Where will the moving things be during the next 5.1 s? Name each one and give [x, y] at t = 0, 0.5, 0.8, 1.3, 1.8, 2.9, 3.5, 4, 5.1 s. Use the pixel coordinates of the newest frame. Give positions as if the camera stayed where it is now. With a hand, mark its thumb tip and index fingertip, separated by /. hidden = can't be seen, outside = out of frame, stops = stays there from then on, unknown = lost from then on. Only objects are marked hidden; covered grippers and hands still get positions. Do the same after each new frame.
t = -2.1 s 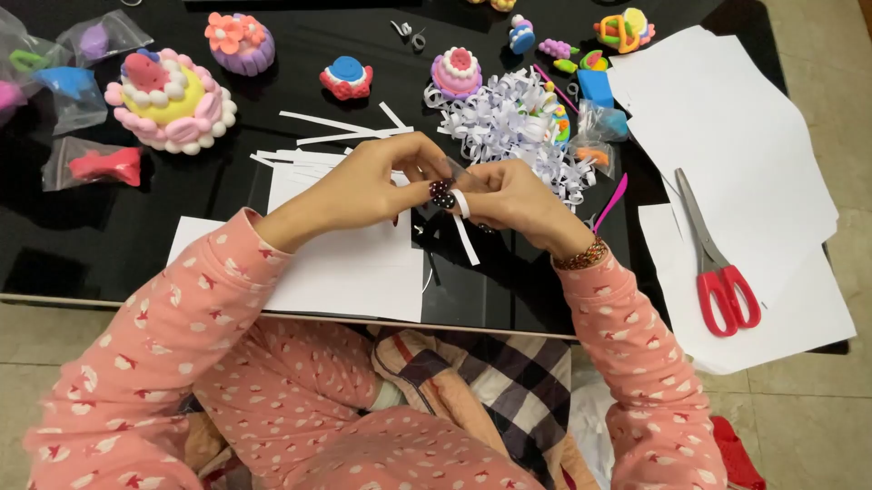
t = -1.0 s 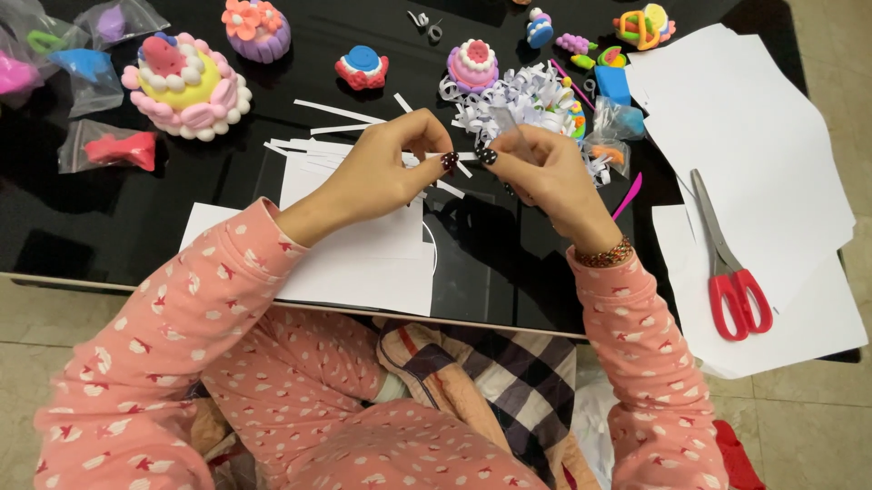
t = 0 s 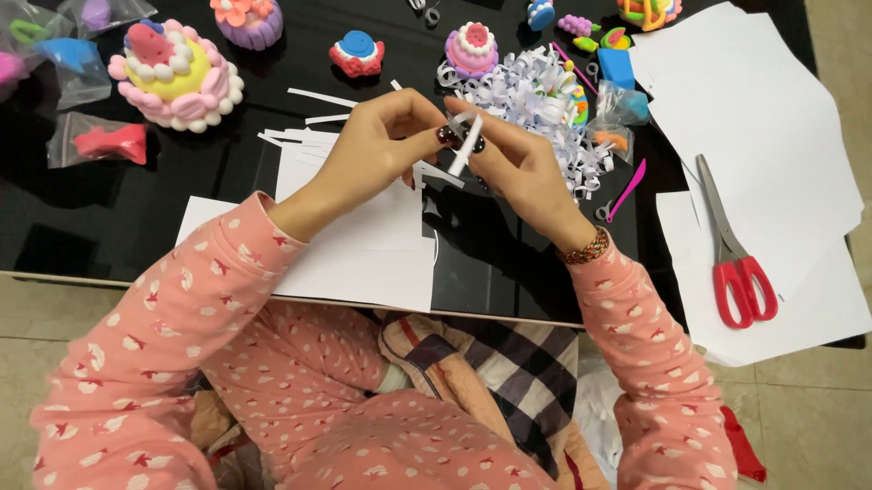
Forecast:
small clear plastic ruler: [463, 127] [503, 113] [528, 104] [571, 89] [574, 77] [548, 88] [536, 117] [473, 119] [484, 119]
white paper strip: hidden hidden hidden hidden hidden [457, 113] [474, 134] [462, 122] [456, 106]
left hand: [441, 141]/[443, 136] [450, 156]/[447, 155] [446, 148]/[452, 149] [419, 116]/[425, 107] [401, 141]/[395, 136] [393, 123]/[401, 125] [438, 143]/[447, 153] [444, 138]/[445, 146] [442, 123]/[445, 125]
right hand: [471, 144]/[451, 107] [606, 62]/[618, 15] [520, 134]/[504, 81] [563, 111]/[560, 88] [572, 95]/[570, 55] [517, 102]/[519, 115] [504, 123]/[507, 127] [485, 137]/[468, 103] [500, 153]/[474, 97]

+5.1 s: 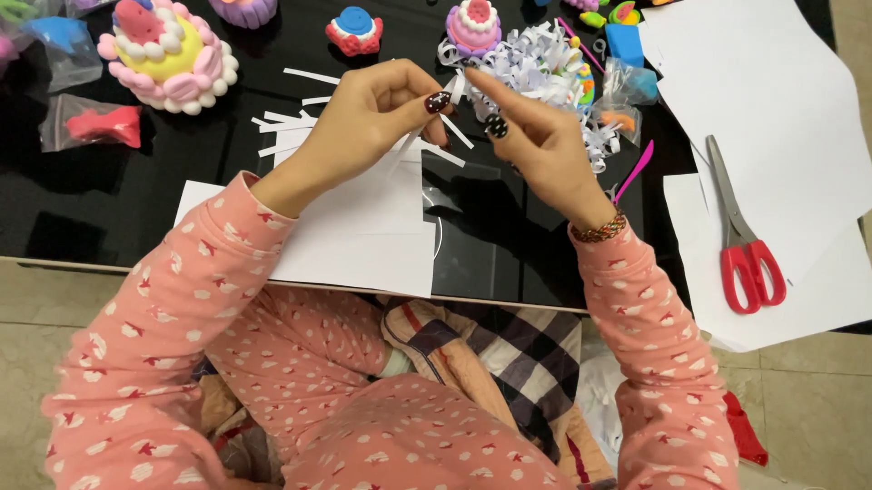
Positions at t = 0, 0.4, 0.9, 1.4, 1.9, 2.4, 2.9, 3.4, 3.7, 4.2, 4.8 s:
small clear plastic ruler: [485, 102] [484, 106] [567, 46] [482, 105] [476, 107] [471, 108] [469, 111] [457, 108] [487, 88] [507, 96] [458, 112]
white paper strip: [455, 88] [470, 93] [467, 102] [465, 94] [466, 120] [464, 94] [466, 96] [451, 104] [465, 98] [429, 72] [453, 110]
left hand: [440, 106]/[444, 109] [442, 119]/[447, 119] [441, 121]/[443, 125] [442, 121]/[447, 123] [447, 132]/[444, 137] [440, 117]/[449, 114] [440, 115]/[448, 123] [434, 120]/[452, 129] [442, 125]/[452, 136] [430, 97]/[437, 103] [445, 124]/[450, 135]
right hand: [502, 137]/[474, 79] [492, 124]/[474, 82] [574, 64]/[558, 22] [488, 115]/[464, 81] [582, 52]/[566, 13] [481, 120]/[458, 85] [480, 134]/[457, 93] [472, 133]/[454, 99] [495, 113]/[487, 68] [523, 93]/[473, 58] [473, 139]/[451, 97]

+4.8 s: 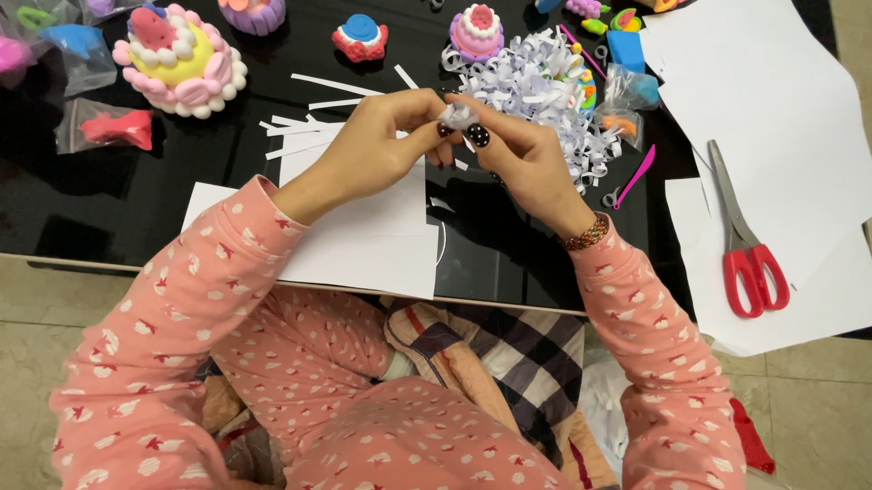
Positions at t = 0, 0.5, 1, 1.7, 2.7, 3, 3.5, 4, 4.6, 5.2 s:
small clear plastic ruler: [463, 117] [510, 122] [578, 60] [498, 119] [483, 108] [482, 112] [476, 114] [471, 116] [477, 116] [468, 118]
white paper strip: [458, 116] [464, 142] hidden hidden hidden hidden hidden hidden hidden hidden
white paper strip: hidden hidden hidden [454, 119] [479, 96] [491, 96] [473, 107] [480, 124] [495, 125] [488, 152]
left hand: [451, 130]/[455, 140] [444, 151]/[452, 159] [403, 133]/[404, 101] [420, 122]/[428, 116] [435, 120]/[439, 125] [439, 130]/[447, 135] [441, 131]/[447, 137] [445, 125]/[450, 127] [444, 126]/[451, 131] [443, 134]/[451, 137]
right hand: [478, 144]/[456, 103] [485, 141]/[479, 123] [563, 79]/[566, 61] [484, 134]/[476, 107] [491, 123]/[471, 77] [490, 127]/[468, 90] [543, 78]/[546, 34] [479, 138]/[458, 98] [484, 136]/[463, 100] [471, 139]/[462, 95]

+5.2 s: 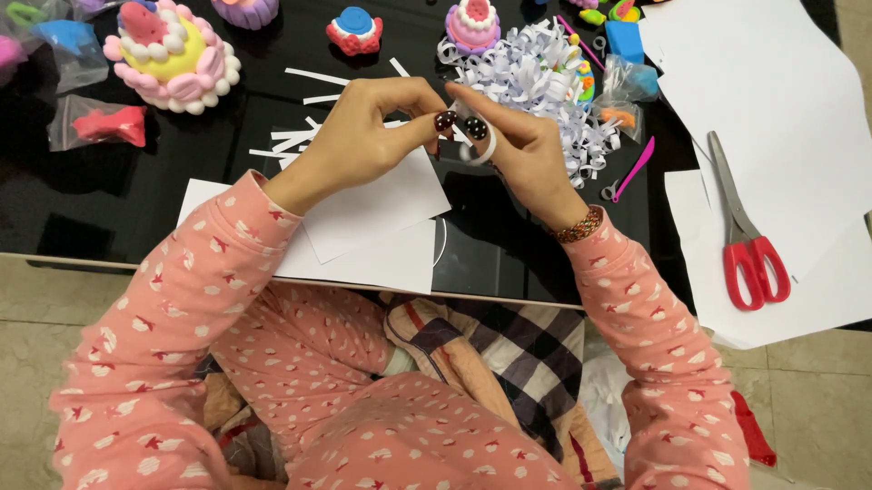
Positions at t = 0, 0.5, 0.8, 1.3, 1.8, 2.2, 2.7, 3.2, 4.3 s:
small clear plastic ruler: [463, 113] [635, 14] [503, 118] [601, 47] [558, 67] [499, 98] [471, 130] [497, 118] [482, 91]
white paper strip: [484, 147] [462, 128] [461, 139] hidden hidden hidden hidden hidden hidden
white paper strip: hidden hidden hidden hidden hidden [439, 107] [450, 107] [408, 137] [484, 48]
left hand: [438, 130]/[446, 133] [438, 136]/[440, 144] [443, 145]/[442, 154] [388, 95]/[395, 84] [393, 127]/[387, 124] [401, 113]/[422, 96] [437, 105]/[440, 80] [441, 101]/[442, 80] [440, 101]/[444, 101]
right hand: [466, 135]/[456, 91] [636, 38]/outside [473, 150]/[465, 104] [567, 56]/[572, 46] [546, 81]/[556, 43] [495, 118]/[486, 82] [451, 152]/[442, 117] [454, 131]/[457, 128] [492, 98]/[460, 60]

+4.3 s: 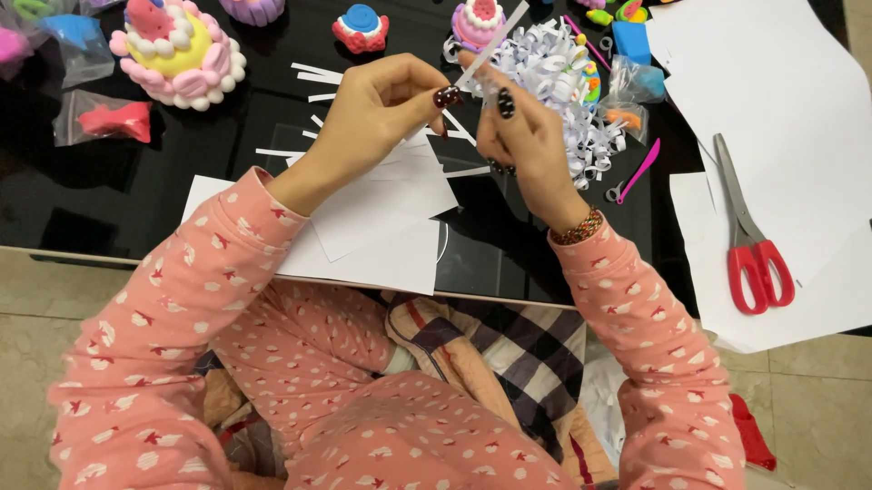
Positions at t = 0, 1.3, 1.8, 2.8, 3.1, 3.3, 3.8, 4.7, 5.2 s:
small clear plastic ruler: [488, 91] [476, 97] [466, 105] [504, 77] [527, 100] [580, 53] [602, 48] [495, 99] [482, 116]
white paper strip: [490, 48] [474, 73] [468, 140] [469, 94] [481, 120] [548, 70] hidden hidden hidden
left hand: [446, 100]/[450, 100] [450, 106]/[453, 104] [451, 112]/[451, 118] [444, 102]/[454, 106] [450, 125]/[458, 132] [441, 111]/[450, 117] [406, 135]/[399, 108] [385, 97]/[384, 100] [431, 119]/[437, 102]
right hand: [498, 98]/[467, 60] [482, 119]/[462, 65] [474, 123]/[453, 87] [507, 100]/[486, 62] [487, 111]/[491, 100] [540, 76]/[544, 58] [614, 74]/[608, 25] [503, 114]/[489, 75] [469, 125]/[464, 116]

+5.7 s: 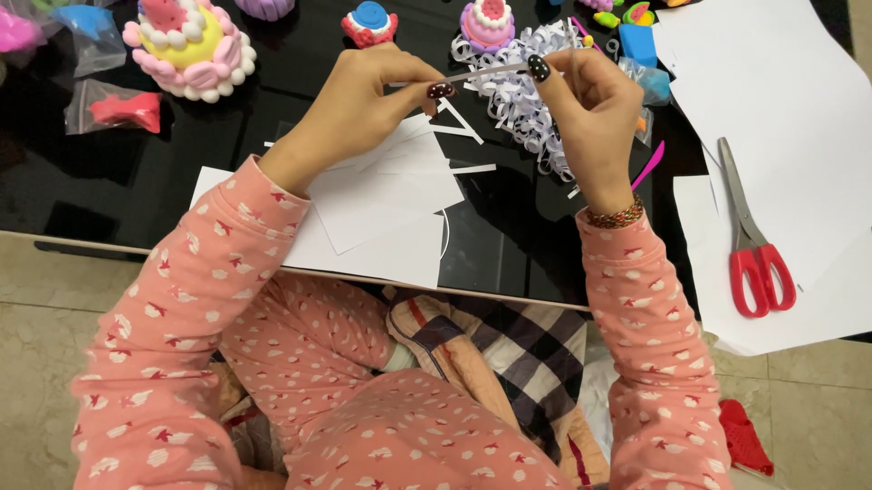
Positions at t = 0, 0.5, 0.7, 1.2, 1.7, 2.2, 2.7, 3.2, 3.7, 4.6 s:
small clear plastic ruler: [574, 71] [484, 90] [502, 82] [495, 90] [473, 109] [466, 109] [465, 108] [500, 110] [536, 113] [613, 53]
white paper strip: [486, 72] [469, 84] [512, 70] [495, 73] [520, 65] [536, 58] [522, 150] [490, 127] [461, 119] hidden
left hand: [432, 90]/[444, 91] [446, 99]/[463, 108] [448, 101]/[462, 114] [449, 120]/[462, 112] [445, 113]/[453, 118] [445, 107]/[453, 114] [444, 117]/[451, 122] [452, 126]/[455, 140] [447, 122]/[452, 129] [399, 116]/[400, 91]
right hand: [538, 71]/[540, 69] [496, 101]/[466, 77] [513, 92]/[478, 69] [508, 95]/[475, 73] [488, 115]/[461, 81] [480, 124]/[457, 80] [483, 136]/[458, 86] [681, 21]/outside [501, 135]/[497, 66] [608, 69]/[615, 26]

